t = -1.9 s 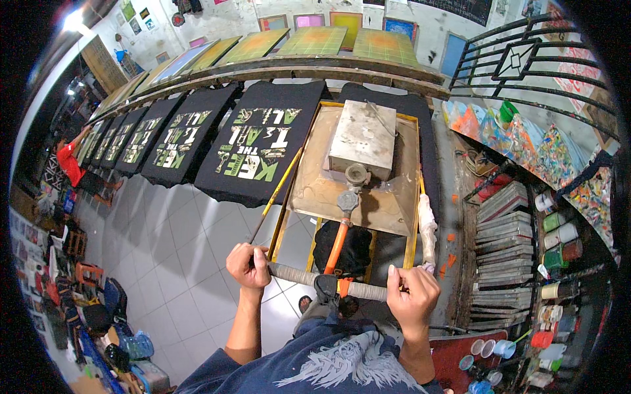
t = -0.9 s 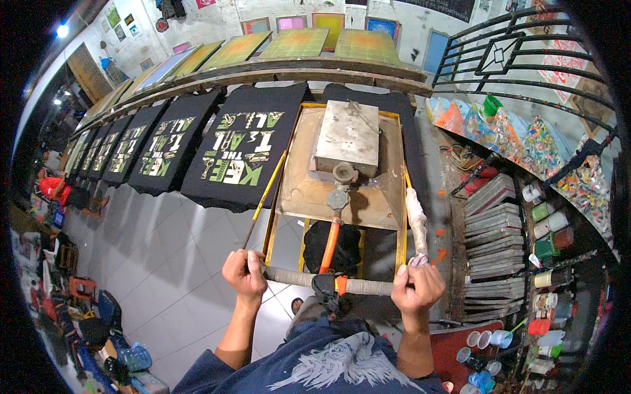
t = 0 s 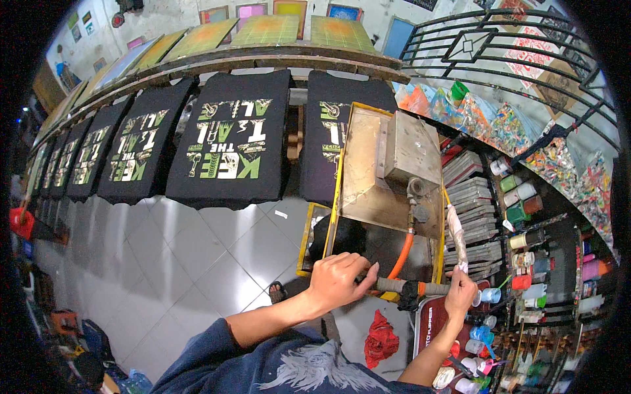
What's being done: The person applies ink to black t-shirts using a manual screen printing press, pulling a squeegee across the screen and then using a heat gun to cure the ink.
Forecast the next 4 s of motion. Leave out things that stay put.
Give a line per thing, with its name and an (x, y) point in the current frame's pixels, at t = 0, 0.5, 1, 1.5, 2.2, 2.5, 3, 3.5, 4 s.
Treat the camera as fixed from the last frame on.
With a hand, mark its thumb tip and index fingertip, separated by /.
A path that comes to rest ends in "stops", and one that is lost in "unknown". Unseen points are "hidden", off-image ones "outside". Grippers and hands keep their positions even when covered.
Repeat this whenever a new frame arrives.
yellow-framed gas curing heater with metal hood and handlebar: (394, 183) (407, 183) (409, 179) (407, 179) (408, 179) (406, 179) (407, 179) (406, 177) (389, 203)
left hand: (376, 268)/(364, 271) (419, 293)/(409, 281) (431, 287)/(421, 276) (430, 285)/(420, 274) (430, 284)/(421, 273) (428, 283)/(419, 273) (429, 285)/(420, 273) (428, 274)/(412, 261) (363, 274)/(336, 254)
right hand: (458, 267)/(453, 274) (487, 250)/(481, 256) (501, 230)/(493, 238) (498, 227)/(492, 241) (498, 227)/(492, 238) (497, 226)/(491, 237) (498, 226)/(492, 240) (490, 218)/(482, 230) (442, 257)/(440, 266)

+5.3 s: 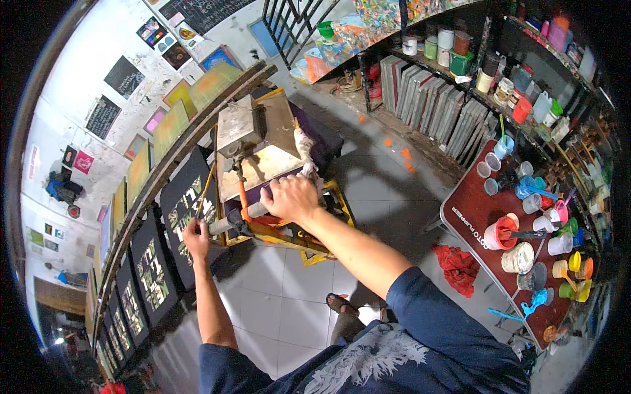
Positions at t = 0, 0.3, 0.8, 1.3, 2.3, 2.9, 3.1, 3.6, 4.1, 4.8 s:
yellow-framed gas curing heater with metal hood and handlebar: (258, 153) (256, 152) (235, 194) (206, 224) (182, 187) (189, 178) (191, 178) (189, 175) (189, 178) (182, 185)
left hand: (201, 221)/(199, 229) (219, 205)/(217, 213) (240, 258)/(239, 272) (216, 303)/(223, 315) (183, 243)/(188, 252) (177, 255)/(185, 266) (176, 256)/(184, 268) (183, 254)/(190, 268) (186, 258)/(195, 270) (192, 254)/(199, 263)
right hand: (263, 190)/(277, 192) (284, 165)/(299, 167) (300, 183)/(311, 184) (258, 219)/(271, 220) (222, 170)/(232, 172) (214, 182)/(223, 184) (215, 184)/(225, 185) (219, 178)/(229, 177) (224, 178)/(233, 177) (228, 173)/(238, 171)

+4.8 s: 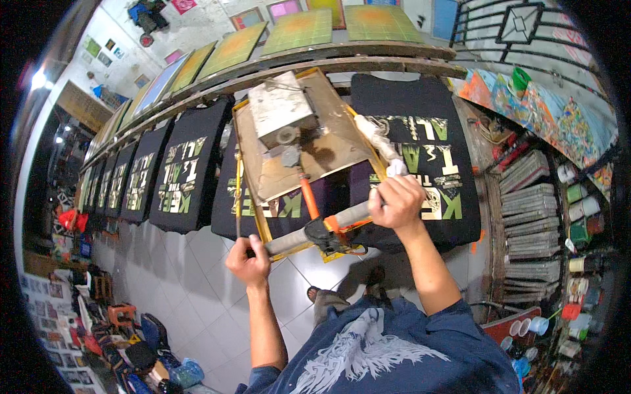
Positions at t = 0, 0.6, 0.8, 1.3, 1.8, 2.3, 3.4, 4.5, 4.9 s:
yellow-framed gas curing heater with metal hood and handlebar: (298, 143) (264, 153) (266, 154) (267, 156) (269, 150) (279, 148) (243, 188) (204, 182) (197, 182)
left hand: (252, 235)/(255, 248) (277, 227)/(272, 239) (282, 226)/(275, 238) (283, 226)/(276, 238) (283, 226)/(276, 239) (290, 218)/(284, 228) (222, 280)/(221, 294) (167, 235)/(164, 243) (171, 232)/(168, 240)
right hand: (374, 188)/(386, 198) (341, 176)/(340, 152) (315, 167)/(296, 148) (313, 158)/(308, 141) (385, 160)/(394, 158) (408, 160)/(412, 163) (318, 237)/(331, 249) (221, 253)/(229, 265) (205, 205)/(198, 192)

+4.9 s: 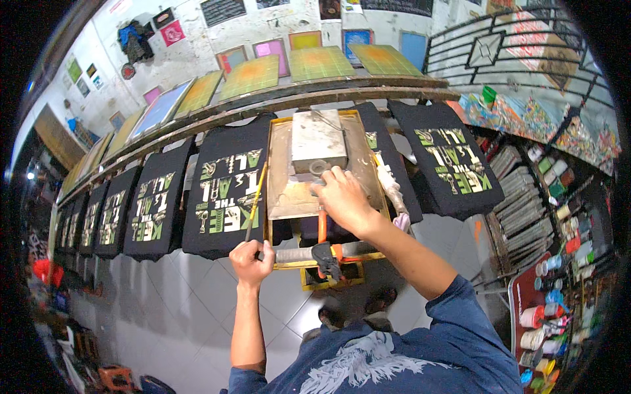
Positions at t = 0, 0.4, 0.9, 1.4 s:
yellow-framed gas curing heater with metal hood and handlebar: (320, 172) (310, 170) stops
right hand: (324, 199)/(315, 185) (322, 188)/(316, 182) stops

